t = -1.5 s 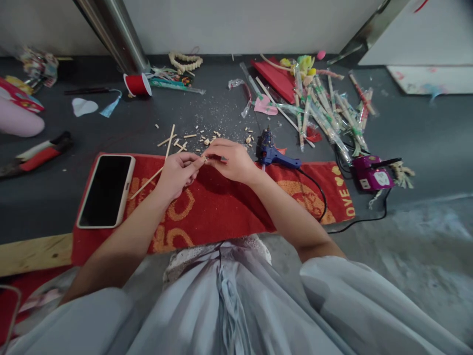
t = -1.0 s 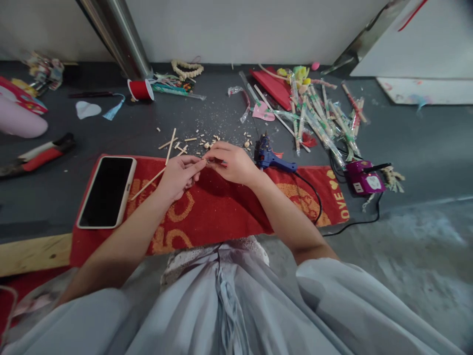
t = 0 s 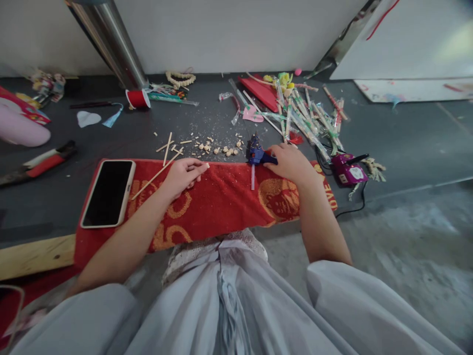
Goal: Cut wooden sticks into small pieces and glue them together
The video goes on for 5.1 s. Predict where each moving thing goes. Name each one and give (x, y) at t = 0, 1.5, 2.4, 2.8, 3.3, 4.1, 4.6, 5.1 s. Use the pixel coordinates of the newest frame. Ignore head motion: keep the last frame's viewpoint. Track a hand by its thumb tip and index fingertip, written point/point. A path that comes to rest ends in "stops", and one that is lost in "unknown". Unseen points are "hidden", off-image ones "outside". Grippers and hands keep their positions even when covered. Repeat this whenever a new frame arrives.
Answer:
blue hot glue gun: (257, 154) (236, 128) (233, 136) (229, 140) stops
small cluster of glued wooden pieces: (207, 166) (190, 150) (188, 149) (190, 149) stops
left hand: (210, 167)/(206, 169) (190, 150)/(192, 154) (189, 150)/(191, 152) (191, 153)/(191, 155) stops
right hand: (266, 163)/(268, 153) (230, 140)/(230, 143) (230, 149)/(228, 157) (228, 153)/(227, 161) (228, 155)/(229, 164) stops

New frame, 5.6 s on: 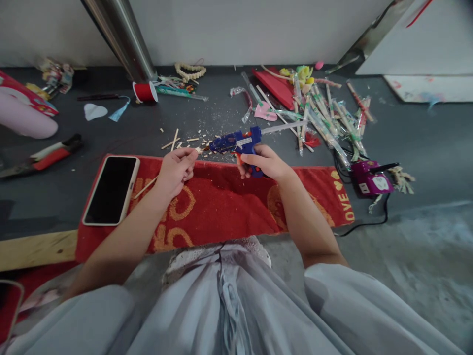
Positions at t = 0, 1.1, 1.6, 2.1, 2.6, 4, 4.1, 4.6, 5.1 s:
blue hot glue gun: (240, 142) (240, 143) (240, 143) (240, 143) (243, 141) (268, 155) stops
right hand: (239, 157)/(241, 167) (238, 158)/(241, 168) (238, 159)/(243, 169) (238, 158)/(244, 169) (241, 156)/(245, 164) (229, 151)/(224, 151) (227, 147)/(222, 149) (220, 147)/(218, 150) (218, 149)/(216, 151)

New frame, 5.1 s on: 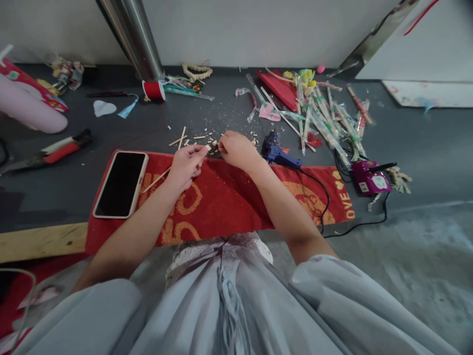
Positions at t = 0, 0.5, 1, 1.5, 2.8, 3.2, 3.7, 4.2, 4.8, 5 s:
right hand: (224, 147)/(221, 149) (222, 151)/(213, 148) (219, 151)/(212, 149) (220, 151)/(211, 150) (221, 151)/(216, 153) (218, 145)/(217, 145) (210, 152)/(211, 148) (210, 153)/(211, 153) (214, 147)/(213, 144) (215, 145)/(214, 148)

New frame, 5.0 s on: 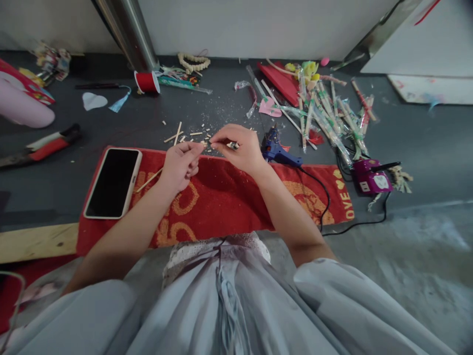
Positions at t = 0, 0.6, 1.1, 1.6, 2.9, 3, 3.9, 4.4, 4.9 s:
small cluster of glued wooden pieces: (203, 144) (206, 148) (209, 147) (208, 150) (212, 153) (210, 154) (206, 152) (205, 148) (210, 151)
left hand: (207, 146)/(199, 152) (210, 149)/(199, 155) (210, 148)/(204, 152) (204, 155)/(205, 148) (204, 159)/(209, 154) (204, 158)/(208, 153) (202, 156)/(203, 149) (204, 151)/(203, 150) (208, 154)/(206, 154)
right hand: (212, 143)/(211, 146) (212, 145)/(211, 151) (212, 144)/(213, 147) (210, 150)/(211, 149) (215, 150)/(218, 153) (216, 146)/(220, 148) (219, 142)/(225, 148) (213, 151)/(211, 144) (208, 156)/(208, 150)

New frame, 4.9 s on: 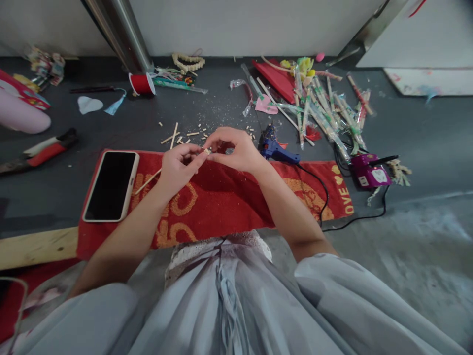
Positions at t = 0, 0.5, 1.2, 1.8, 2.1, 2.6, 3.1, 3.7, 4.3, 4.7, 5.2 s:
blue hot glue gun: (270, 146) (270, 146) (270, 146) (270, 146) (275, 131) (252, 123) (243, 135) stops
small cluster of glued wooden pieces: (207, 151) (206, 150) (202, 148) (205, 151) (205, 149) (197, 140) (198, 141) stops
left hand: (205, 154)/(203, 154) (206, 153)/(203, 153) (204, 150)/(198, 150) (204, 154)/(201, 150) (204, 152)/(201, 150) (199, 144)/(195, 144) (200, 142)/(195, 145) (200, 145)/(195, 145) stops
right hand: (204, 156)/(205, 150) (205, 152)/(206, 149) (231, 146)/(232, 148) (273, 155)/(281, 145) (274, 143)/(277, 140) (245, 134)/(242, 144) (242, 142)/(238, 158) (240, 144)/(239, 161) stops

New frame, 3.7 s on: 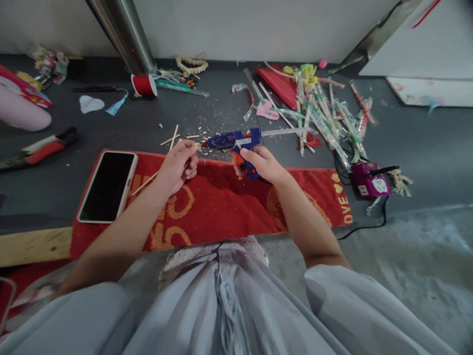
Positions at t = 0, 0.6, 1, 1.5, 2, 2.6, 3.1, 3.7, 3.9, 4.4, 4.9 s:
blue hot glue gun: (239, 142) (240, 142) (240, 142) (240, 141) (242, 141) (242, 140) (267, 135) (258, 151) (270, 154) stops
right hand: (239, 149)/(237, 166) (239, 150)/(240, 167) (240, 150)/(241, 166) (240, 150)/(241, 166) (242, 150)/(242, 166) (242, 150)/(242, 167) (259, 150)/(262, 146) (258, 150)/(255, 142) (235, 144)/(231, 146) (220, 144)/(219, 145) (219, 143)/(218, 145)

